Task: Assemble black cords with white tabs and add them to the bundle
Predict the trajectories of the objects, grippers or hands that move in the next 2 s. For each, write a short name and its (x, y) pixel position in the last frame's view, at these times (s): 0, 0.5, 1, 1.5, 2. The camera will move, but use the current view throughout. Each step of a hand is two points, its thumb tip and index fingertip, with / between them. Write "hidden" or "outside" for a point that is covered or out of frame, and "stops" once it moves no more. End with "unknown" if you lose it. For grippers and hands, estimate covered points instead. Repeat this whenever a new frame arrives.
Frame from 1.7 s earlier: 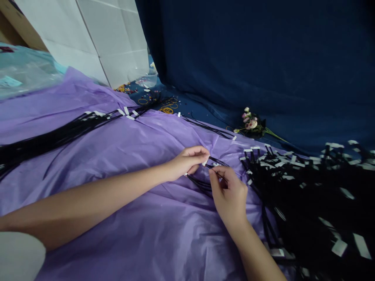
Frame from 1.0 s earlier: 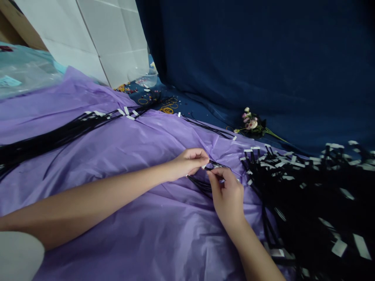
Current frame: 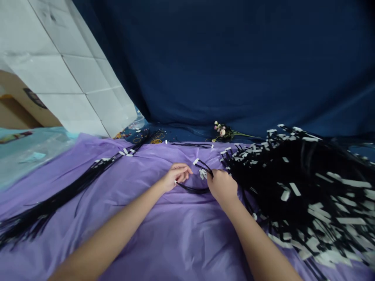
black cord bunch with white tabs: (204, 190) (207, 187) (210, 180) (203, 168) (242, 130)
left hand: (188, 168)/(191, 173) (191, 170)/(192, 175) (187, 168)/(190, 173) (170, 155)/(177, 156) (173, 156)/(180, 156)
right hand: (208, 172)/(212, 177) (215, 168)/(216, 173) (220, 162)/(215, 168) (227, 154)/(213, 160) (273, 128)/(256, 126)

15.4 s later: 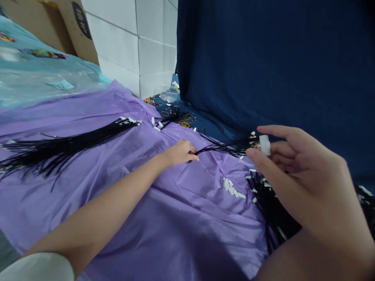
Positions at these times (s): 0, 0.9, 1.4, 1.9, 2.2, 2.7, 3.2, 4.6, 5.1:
black cord bunch with white tabs: (227, 146) (221, 133) (216, 129) (217, 132) (219, 137) (216, 132) (212, 122) (211, 132) (207, 126)
left hand: (199, 159)/(194, 161) (199, 155)/(190, 159) (198, 153)/(187, 156) (197, 153)/(186, 156) (200, 157)/(189, 159) (199, 157)/(191, 160) (201, 159)/(195, 161) (213, 161)/(205, 164) (216, 159)/(210, 161)
right hand: (253, 155)/(259, 134) (260, 153)/(265, 133) (258, 156)/(263, 134) (238, 163)/(235, 160) (226, 164)/(217, 155) (218, 155)/(214, 137) (207, 152)/(211, 125) (218, 177)/(213, 168) (220, 178)/(214, 171)

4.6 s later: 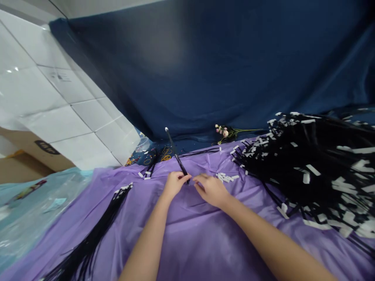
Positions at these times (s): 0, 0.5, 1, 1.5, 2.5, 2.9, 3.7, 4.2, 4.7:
black cord bunch with white tabs: (178, 158) (173, 156) (194, 164) (212, 164) (214, 163) (213, 164) (214, 162) stops
left hand: (191, 175)/(190, 180) (193, 172)/(193, 175) (193, 174)/(197, 176) (194, 177)/(198, 181) (198, 175)/(200, 171) (197, 174)/(199, 170) (197, 175)/(199, 170) (199, 175)/(200, 170) (198, 175)/(199, 174)
right hand: (198, 184)/(193, 180) (199, 183)/(195, 181) (202, 176)/(199, 173) (199, 173)/(198, 172) (209, 162)/(208, 166) (210, 161)/(209, 165) (210, 161)/(210, 165) (214, 159)/(213, 162) (214, 159)/(213, 162)

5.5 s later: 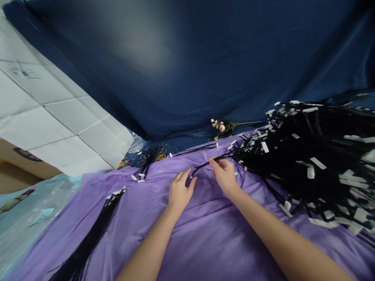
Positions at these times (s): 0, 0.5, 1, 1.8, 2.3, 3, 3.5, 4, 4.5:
left hand: (194, 179)/(193, 169) (193, 177)/(194, 176) (192, 177)/(194, 177) (193, 178)/(193, 174) (192, 177)/(193, 174) (189, 177)/(192, 171) (188, 177)/(191, 173) (188, 177)/(191, 172) (191, 178)/(191, 166)

